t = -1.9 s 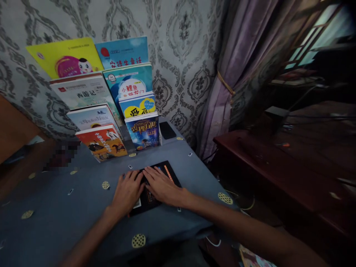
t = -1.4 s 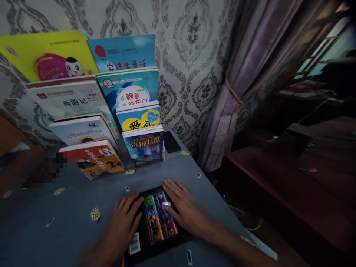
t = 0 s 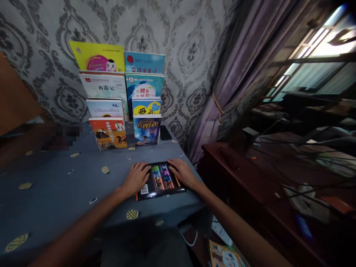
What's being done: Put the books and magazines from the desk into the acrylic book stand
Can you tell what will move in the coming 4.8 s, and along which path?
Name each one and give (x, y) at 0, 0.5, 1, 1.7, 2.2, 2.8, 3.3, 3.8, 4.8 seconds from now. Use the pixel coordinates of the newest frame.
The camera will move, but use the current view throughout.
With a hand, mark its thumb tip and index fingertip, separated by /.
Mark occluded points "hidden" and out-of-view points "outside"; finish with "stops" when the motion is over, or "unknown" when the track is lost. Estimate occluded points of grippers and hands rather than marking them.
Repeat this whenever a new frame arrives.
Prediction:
left hand: (148, 172)/(152, 167) (152, 166)/(155, 165) (149, 167)/(154, 164) (138, 159)/(142, 157) (148, 167)/(147, 157) (142, 169)/(148, 167) (145, 167)/(147, 167) (145, 168)/(148, 167) (144, 168)/(146, 164)
right hand: (169, 166)/(166, 161) (160, 169)/(157, 163) (167, 168)/(163, 159) (150, 177)/(142, 174) (150, 169)/(144, 162) (171, 174)/(170, 173) (143, 160)/(136, 156) (164, 163)/(159, 155) (166, 190)/(159, 179)

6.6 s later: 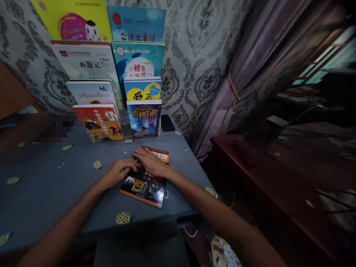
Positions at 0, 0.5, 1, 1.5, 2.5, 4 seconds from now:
black and orange animal book with lion cover: (147, 176) (145, 175) (148, 174) (147, 173) (141, 168) (143, 169)
left hand: (131, 168)/(137, 172) (132, 166)/(138, 170) (132, 166)/(138, 169) (133, 165)/(139, 168) (160, 173)/(157, 167) (132, 198)/(141, 178)
right hand: (142, 163)/(132, 155) (157, 168)/(156, 155) (135, 217)/(125, 201) (143, 210)/(132, 206) (172, 150)/(166, 146) (163, 161)/(160, 159)

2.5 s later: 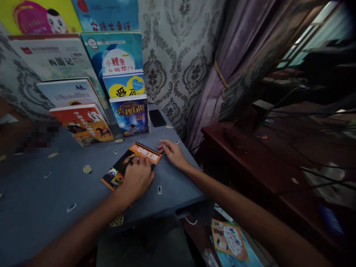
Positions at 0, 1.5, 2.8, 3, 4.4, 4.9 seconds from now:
left hand: (152, 171)/(148, 165) (124, 200)/(132, 178) (121, 195)/(131, 189) (120, 194)/(131, 189) (124, 157)/(127, 153) (125, 158)/(128, 152)
right hand: (162, 146)/(157, 142) (154, 158)/(151, 156) (147, 181)/(139, 180) (147, 182)/(139, 183) (141, 167)/(145, 152) (146, 160)/(147, 149)

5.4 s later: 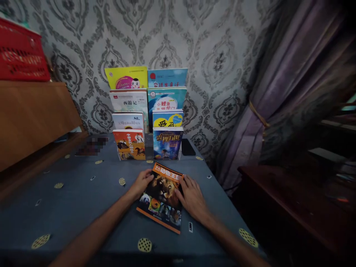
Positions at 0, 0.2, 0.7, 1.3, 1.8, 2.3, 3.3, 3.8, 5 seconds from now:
black and orange animal book with lion cover: (163, 196) (162, 189) (156, 173) (154, 170) (132, 149) (127, 143) (130, 145) stops
right hand: (176, 187)/(177, 177) (175, 181)/(176, 171) (168, 175)/(164, 171) (166, 174)/(165, 177) (145, 151)/(153, 157) (142, 141)/(141, 141) (145, 147)/(142, 146) (143, 152)/(144, 146) (141, 154)/(144, 148)

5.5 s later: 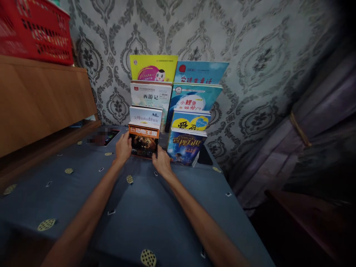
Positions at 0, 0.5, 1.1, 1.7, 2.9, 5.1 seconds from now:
left hand: (130, 139)/(132, 131) (130, 139)/(132, 132) (131, 139)/(131, 132) (131, 140)/(131, 134) (113, 146)/(108, 141) unknown
right hand: (155, 154)/(157, 146) (156, 153)/(156, 144) (155, 154)/(156, 144) (157, 152)/(156, 144) (138, 175)/(142, 175) (167, 200)/(160, 192)

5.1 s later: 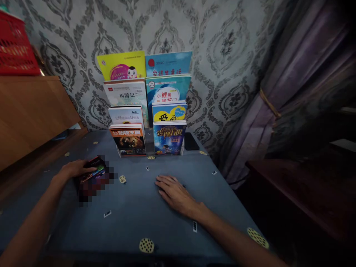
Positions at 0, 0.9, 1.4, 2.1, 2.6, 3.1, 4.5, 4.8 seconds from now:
black book with red-orange trim: hidden (181, 194) (180, 194) (194, 195) (191, 195) (191, 194) (189, 200) (178, 198)
right hand: (159, 191)/(153, 184) (165, 183)/(159, 176) (162, 188)/(159, 177) (176, 187)/(170, 176) (198, 185)/(197, 172) (198, 185)/(197, 172) (203, 214)/(208, 213) (186, 211)/(187, 213)

